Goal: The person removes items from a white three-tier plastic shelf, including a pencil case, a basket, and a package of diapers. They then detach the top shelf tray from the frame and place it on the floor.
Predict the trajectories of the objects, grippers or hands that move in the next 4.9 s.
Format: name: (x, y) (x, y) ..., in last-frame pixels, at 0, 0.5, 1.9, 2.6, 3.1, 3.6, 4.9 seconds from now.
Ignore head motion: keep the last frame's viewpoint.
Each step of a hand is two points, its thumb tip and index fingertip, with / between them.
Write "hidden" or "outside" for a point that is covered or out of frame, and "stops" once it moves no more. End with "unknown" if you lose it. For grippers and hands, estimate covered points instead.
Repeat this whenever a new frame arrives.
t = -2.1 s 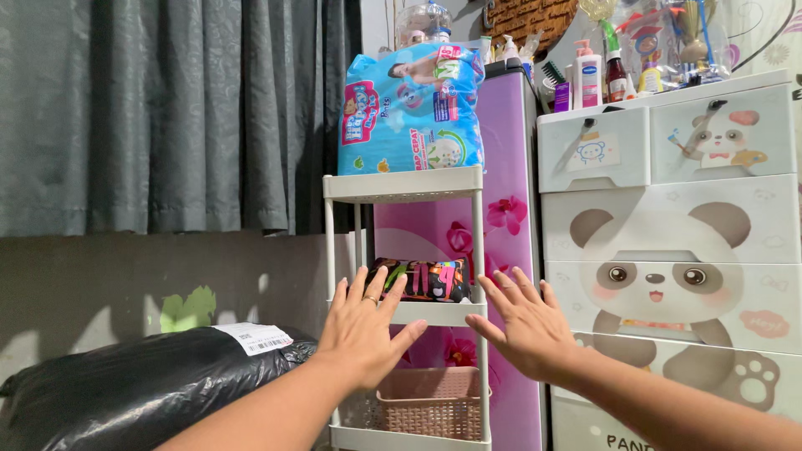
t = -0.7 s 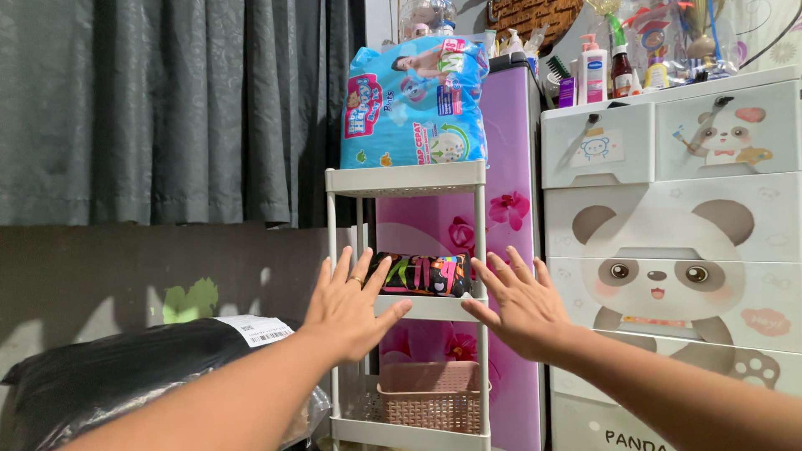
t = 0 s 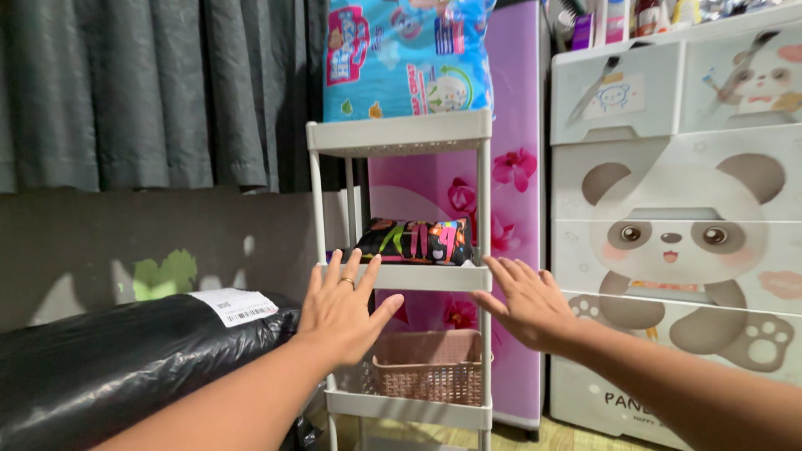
black pouch with colorful lettering: (415, 242) (415, 242) (415, 242) (411, 252) (426, 249) (463, 241) (662, 393)
left hand: (398, 298)/(373, 253) (405, 316)/(381, 280) (456, 319)/(432, 277) (462, 330)/(427, 277) (463, 336)/(433, 276) (453, 336)/(430, 277) (462, 324)/(438, 275)
right hand: (475, 294)/(490, 255) (479, 272)/(490, 264) (470, 250)/(465, 264) (458, 218)/(457, 236) (470, 204)/(467, 208) (514, 178)/(513, 183) (695, 329)/(696, 334)

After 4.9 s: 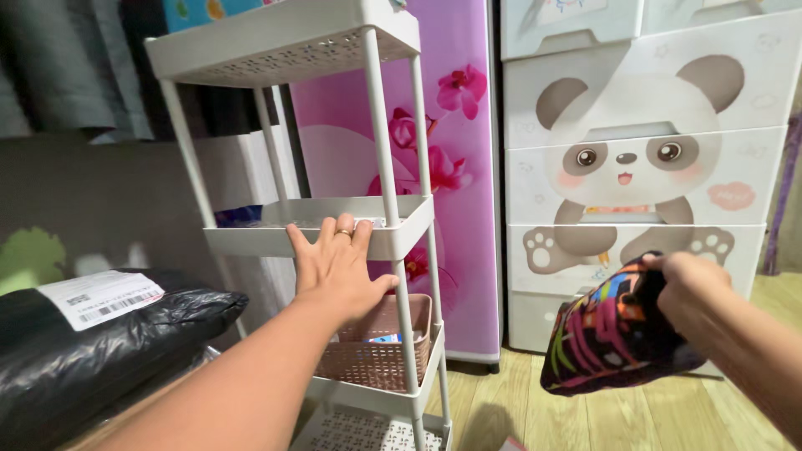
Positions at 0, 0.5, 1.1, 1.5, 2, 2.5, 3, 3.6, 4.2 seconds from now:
black pouch with colorful lettering: (620, 330) (542, 361) (515, 374) (543, 429) (558, 444) stops
pink woven plastic basket: (378, 345) (378, 345) (378, 345) (378, 345) (378, 345) (375, 346) (373, 343) (456, 324) (534, 320)
left hand: (395, 282)/(363, 225) (413, 275)/(382, 220) (401, 341)/(375, 298) (399, 372)/(369, 337) (388, 363)/(366, 339) (368, 378)/(348, 338) (336, 382)/(341, 332) (404, 348)/(386, 304) (459, 338)/(414, 301)
right hand: (649, 254)/(651, 259) (578, 314)/(575, 317) (543, 336)/(536, 340) (570, 381)/(571, 389) (487, 334)/(490, 327) (425, 346)/(434, 336) (421, 339)/(429, 329) (499, 325)/(506, 317) (582, 330)/(585, 321)

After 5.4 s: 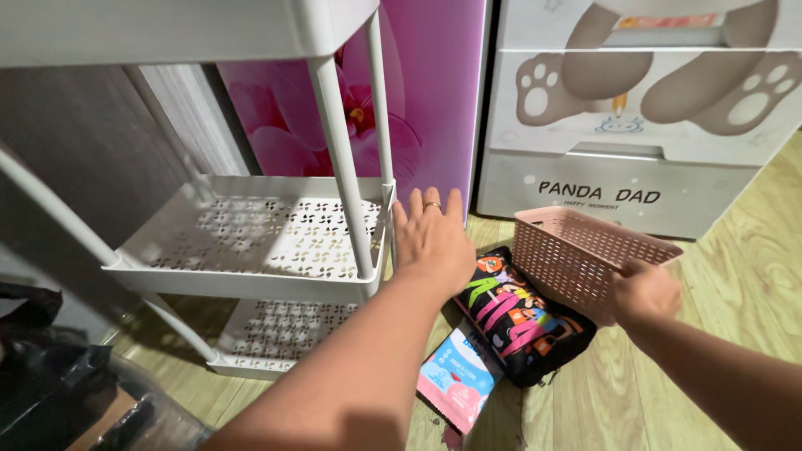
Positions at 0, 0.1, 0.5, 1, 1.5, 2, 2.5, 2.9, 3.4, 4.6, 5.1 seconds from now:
white tiered plastic shelf: (244, 113) (244, 113) (244, 113) (244, 113) (244, 113) (244, 113) (244, 113) (244, 113) (244, 113) (244, 113) (134, 16)
pink woven plastic basket: (589, 263) (592, 263) (586, 271) (587, 277) (615, 279) (611, 281) (602, 278) (603, 292) stops
pink and blue baby wipes pack: (459, 377) (459, 377) (459, 377) (459, 377) (459, 377) (459, 377) (459, 377) (459, 377) (466, 343) (527, 352) (527, 352)
left hand: (459, 235)/(450, 190) (456, 238)/(447, 191) (454, 245)/(449, 202) (442, 260)/(438, 218) (440, 268)/(437, 225) (437, 273)/(436, 228) (439, 276)/(439, 233) (443, 282)/(440, 249) (442, 288)/(438, 251) (387, 247)/(394, 241) (185, 229)/(132, 121)
right hand: (615, 274)/(621, 266) (619, 276)/(623, 271) (608, 296)/(610, 293) (623, 295)/(638, 295) (624, 300)/(630, 306) (616, 300)/(615, 304) (601, 306)/(588, 296) (498, 389)/(490, 388) (468, 351)/(469, 348) (425, 222)/(415, 209) (303, 188)/(305, 208)

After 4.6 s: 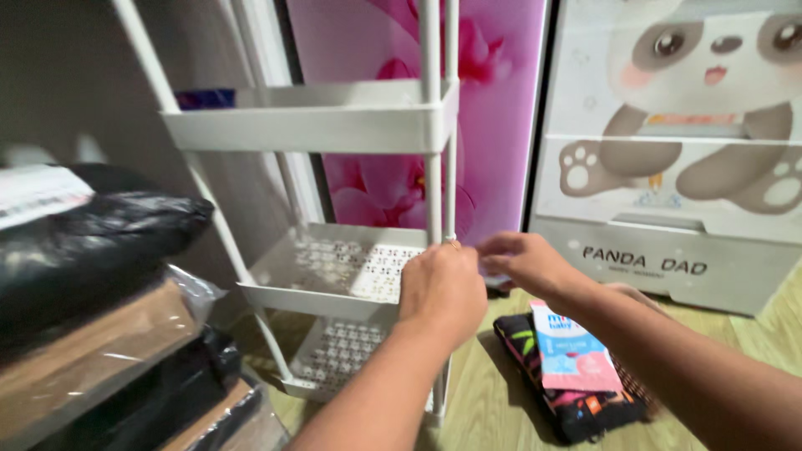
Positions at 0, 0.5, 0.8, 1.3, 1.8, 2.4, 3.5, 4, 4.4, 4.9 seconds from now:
white tiered plastic shelf: (320, 132) (323, 119) (328, 121) (340, 120) stops
crumpled white tissue: hidden hidden hidden hidden hidden (412, 7) (691, 319) hidden hidden hidden
small lilac plastic item: hidden hidden hidden hidden hidden outside hidden (87, 196) outside outside
left hand: (464, 270)/(467, 268) (374, 232)/(356, 178) (326, 173)/(313, 116) (373, 95)/(382, 92) (377, 103)/(374, 105) (356, 11)/(344, 6) (361, 255)/(359, 252) (170, 196)/(172, 187) outside outside
right hand: (486, 262)/(478, 253) (416, 223)/(411, 238) (427, 239)/(425, 259) (459, 220)/(450, 222) (494, 139)/(477, 147) (511, 20)/(484, 19) (648, 292)/(633, 255) (246, 249)/(242, 236) (213, 171)/(172, 118) (242, 102)/(278, 111)

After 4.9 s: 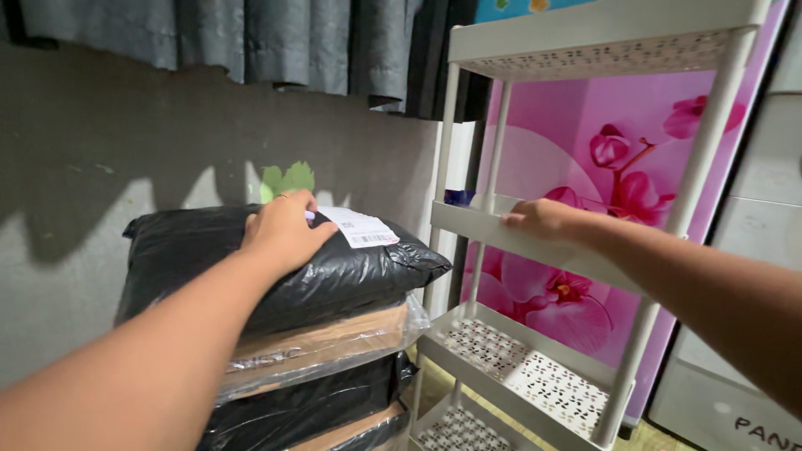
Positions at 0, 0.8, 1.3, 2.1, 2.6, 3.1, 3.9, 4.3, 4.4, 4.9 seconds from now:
small lilac plastic item: (308, 215) hidden hidden (287, 217) stops
white power strip in plastic wrap: (460, 198) (460, 198) (512, 199) (517, 284) (502, 309) (405, 201) (452, 229) (509, 273) (561, 311) outside
left hand: (332, 228)/(312, 212) (337, 236)/(308, 205) (338, 236)/(297, 201) (408, 232)/(391, 208) (473, 308)/(464, 299) (395, 208)/(391, 222) (446, 233)/(438, 226) (440, 270)/(433, 271) (454, 301)/(446, 305) (570, 328)/(547, 275)
right hand: (503, 217)/(509, 224) (510, 228)/(509, 227) (545, 204)/(547, 186) (537, 232)/(523, 215) (516, 241)/(495, 205) (496, 218)/(480, 219) (514, 248)/(493, 233) (568, 258)/(549, 249) (603, 284)/(577, 272) (742, 399)/(699, 371)

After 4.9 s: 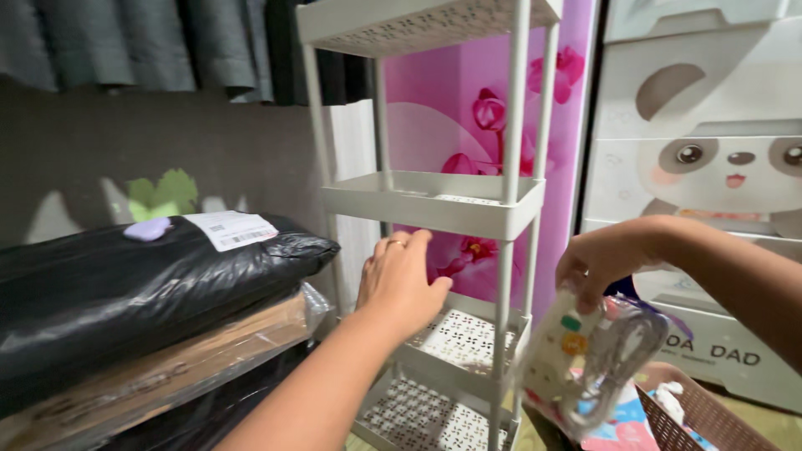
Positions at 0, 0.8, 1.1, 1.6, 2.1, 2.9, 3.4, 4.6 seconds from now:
white power strip in plastic wrap: (591, 357) (686, 433) hidden hidden hidden hidden hidden hidden
left hand: (444, 283)/(422, 238) (466, 272)/(440, 220) (427, 250)/(399, 198) (325, 217)/(287, 168) (316, 145)/(271, 94) (247, 18)/outside outside outside
right hand: (588, 312)/(563, 296) (649, 298)/(655, 286) (569, 122)/(567, 137) (507, 145)/(512, 152) outside outside outside outside

